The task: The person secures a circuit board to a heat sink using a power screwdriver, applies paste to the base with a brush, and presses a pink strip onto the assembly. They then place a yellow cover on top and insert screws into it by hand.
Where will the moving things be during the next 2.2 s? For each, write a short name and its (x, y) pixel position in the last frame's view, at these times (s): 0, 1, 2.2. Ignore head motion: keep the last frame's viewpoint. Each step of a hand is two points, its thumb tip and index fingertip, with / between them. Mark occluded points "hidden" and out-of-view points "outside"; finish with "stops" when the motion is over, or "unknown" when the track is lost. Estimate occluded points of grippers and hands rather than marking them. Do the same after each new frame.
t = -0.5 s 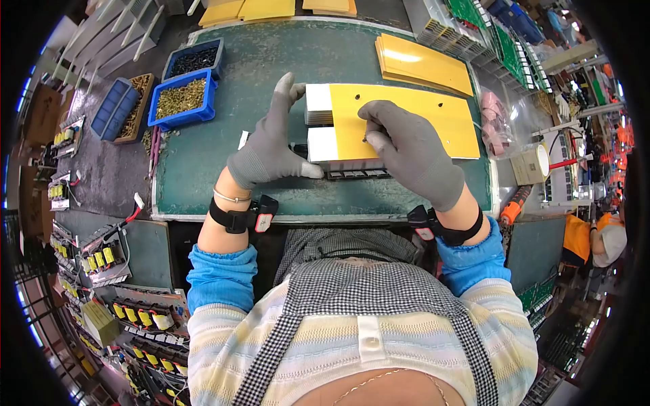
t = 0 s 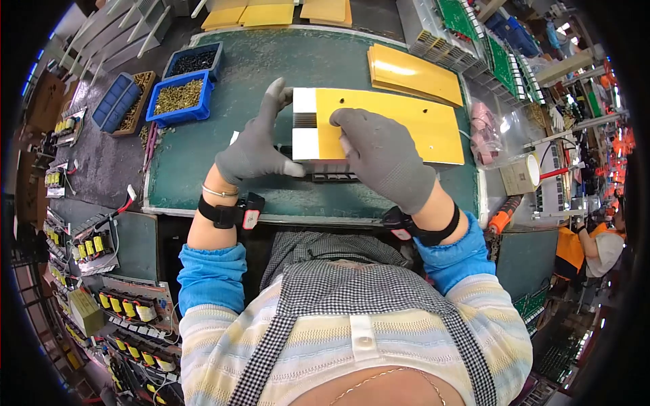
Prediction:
small black screw: hidden (421, 135) (408, 136)
right hand: (346, 137)/(340, 121) (441, 144)/(439, 134) (500, 264)/(498, 258)

